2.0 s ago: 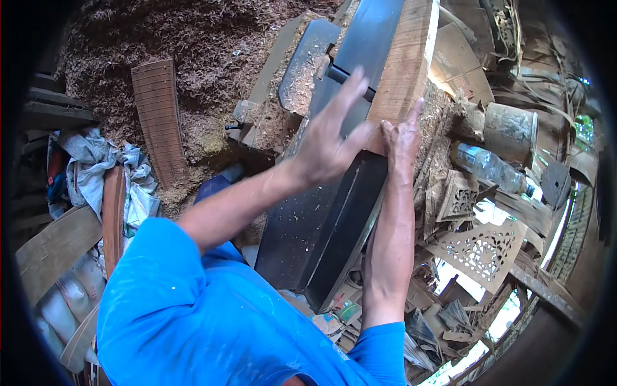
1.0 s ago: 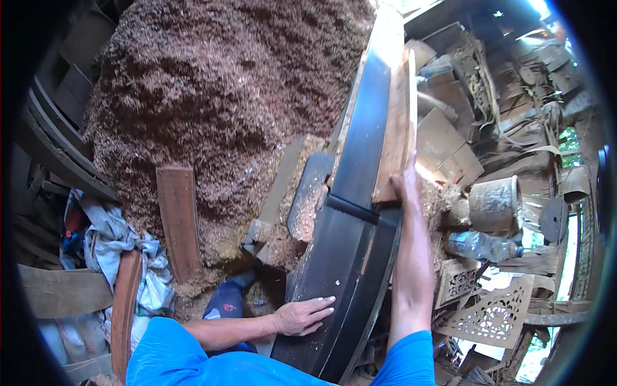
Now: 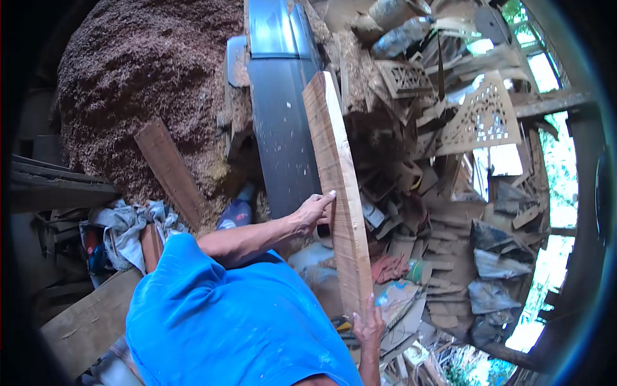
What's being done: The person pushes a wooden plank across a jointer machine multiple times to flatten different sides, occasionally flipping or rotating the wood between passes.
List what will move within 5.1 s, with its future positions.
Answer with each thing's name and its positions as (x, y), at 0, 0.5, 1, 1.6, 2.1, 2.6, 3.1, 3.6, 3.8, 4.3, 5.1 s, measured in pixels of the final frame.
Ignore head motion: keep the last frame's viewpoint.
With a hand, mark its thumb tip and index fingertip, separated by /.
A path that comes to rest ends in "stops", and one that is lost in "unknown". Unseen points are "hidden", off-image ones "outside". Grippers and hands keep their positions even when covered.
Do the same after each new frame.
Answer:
wooden plank with pale edge: (343, 193) (332, 215) (319, 153) (315, 131) (312, 112) (308, 95) (306, 84) (305, 73) (304, 69) (296, 57) (292, 43)
left hand: (333, 190)/(334, 201) (345, 177)/(314, 158) (323, 112)/(298, 92) (319, 90)/(294, 72) (316, 74)/(294, 60) (313, 58)/(294, 50) (310, 52)/(289, 37) (309, 40)/(287, 27) (310, 38)/(289, 26) (305, 28)/(283, 19) (326, 100)/(304, 85)
right hand: (357, 317)/(373, 294) (342, 307)/(355, 288) (327, 221)/(342, 190) (322, 196)/(337, 163) (320, 175)/(334, 140) (317, 157)/(331, 120) (315, 143)/(328, 107) (313, 125)/(325, 92) (311, 117)/(323, 85) (306, 98)/(316, 66) (299, 69)/(317, 40)

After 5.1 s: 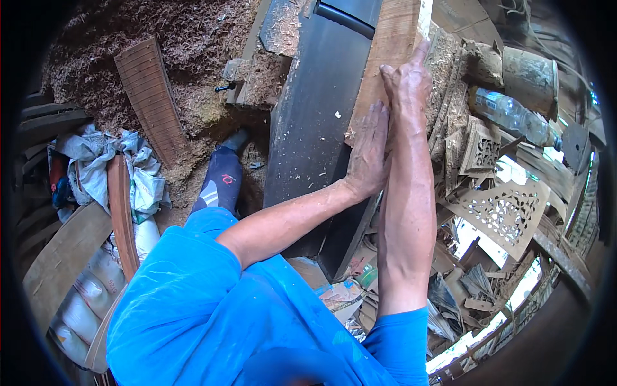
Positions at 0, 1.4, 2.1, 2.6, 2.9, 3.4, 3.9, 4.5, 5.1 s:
wooden plank with pale edge: (400, 29) outside outside outside outside (436, 42) (357, 222) (328, 252) (349, 193)
left hand: (396, 149)/(382, 108) (417, 56)/(401, 26) (432, 38)/(414, 10) (429, 29)/(416, 3) (425, 30)/(412, 2) (407, 56)/(387, 46) (350, 213)/(342, 206) (359, 232)/(339, 198) (383, 143)/(367, 97)
right hand: (383, 66)/(433, 47) outside outside outside outside (439, 106)/(475, 80) (327, 311)/(356, 303) (301, 306)/(322, 301) (314, 265)/(345, 254)

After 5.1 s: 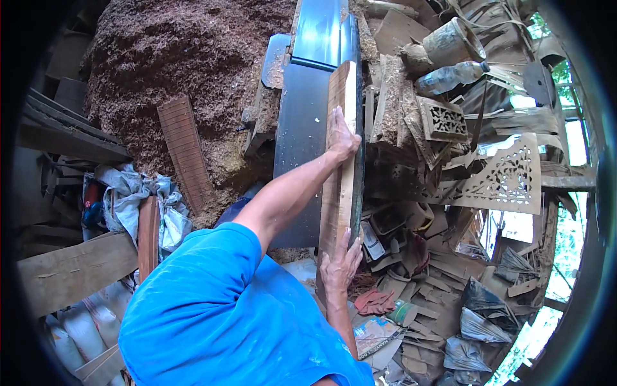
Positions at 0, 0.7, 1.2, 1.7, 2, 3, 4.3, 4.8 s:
wooden plank with pale edge: (339, 176) (342, 161) (341, 151) (343, 130) (346, 115) (346, 95) (342, 85) (339, 57)
left hand: (356, 135)/(335, 107) (358, 117)/(338, 91) (358, 105)/(337, 80) (362, 90)/(340, 67) (360, 75)/(340, 55) (360, 54)/(344, 38) (356, 36)/(343, 24) (356, 116)/(343, 99)
right hand: (326, 257)/(350, 231) (329, 237)/(353, 209) (330, 225)/(355, 195) (333, 205)/(358, 172) (336, 185)/(359, 153) (337, 153)/(360, 121) (344, 102)/(362, 76) (345, 83)/(363, 58)

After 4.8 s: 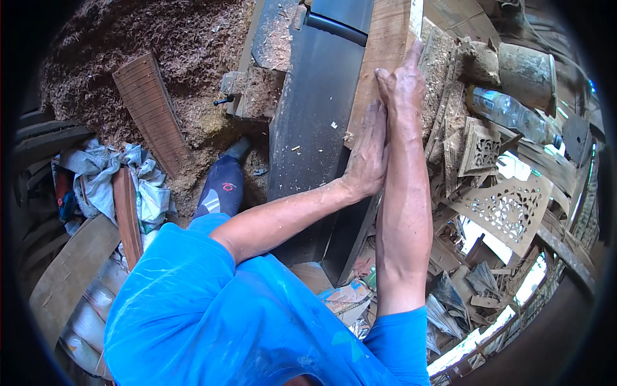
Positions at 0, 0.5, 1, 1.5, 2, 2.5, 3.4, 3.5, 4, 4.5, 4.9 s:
wooden plank with pale edge: (390, 34) (392, 22) (393, 8) outside outside outside outside outside outside outside (354, 168)
left hand: (394, 144)/(381, 108) (402, 114)/(387, 81) (407, 86)/(391, 56) (414, 63)/(396, 34) (419, 44)/(400, 18) (419, 35)/(401, 11) (415, 23)/outside (416, 22)/outside (413, 20)/outside (373, 60)/(369, 37) (334, 101)/(352, 121)
right hand: (385, 70)/(422, 43) (383, 47)/(427, 27) (382, 23)/(424, 6) (390, 12)/outside outside outside outside outside outside (422, 37)/(425, 39) (329, 279)/(350, 261)

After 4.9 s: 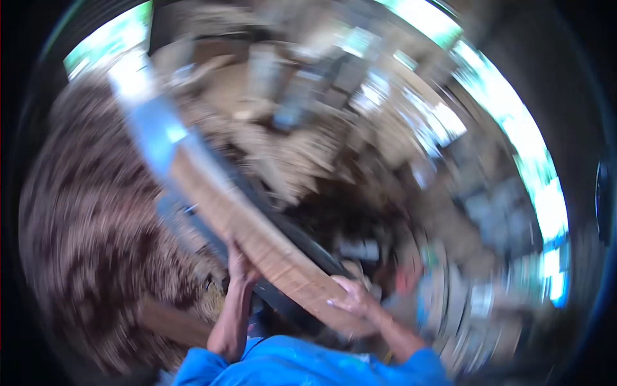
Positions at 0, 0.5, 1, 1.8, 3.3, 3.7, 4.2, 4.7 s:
wooden plank with pale edge: (265, 246) (387, 356) outside outside outside outside outside hidden
left hand: (223, 237)/(248, 230) (375, 330)/(372, 302) (411, 359)/(403, 366) (390, 383)/(383, 380) outside outside outside outside
right hand: (328, 300)/(329, 279) outside outside outside outside outside outside outside/(377, 383)

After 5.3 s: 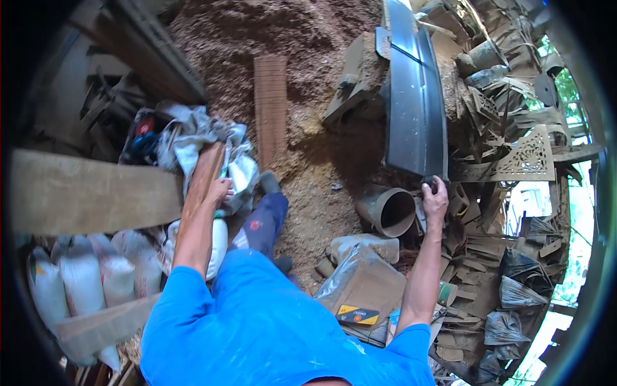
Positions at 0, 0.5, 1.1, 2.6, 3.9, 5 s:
rough-sawn brown plank: (271, 111) (271, 111) (265, 104) (290, 169) (334, 168) (409, 221)
left hand: (228, 178)/(229, 183) (250, 115)/(241, 120) (261, 96)/(246, 100) (298, 207)/(305, 185) (327, 151)/(339, 149) (401, 183)/(407, 199)
right hand: (423, 184)/(432, 175) (444, 171)/(456, 170) (449, 173)/(462, 175) (319, 182)/(312, 190) (363, 234)/(354, 204) (416, 332)/(422, 337)

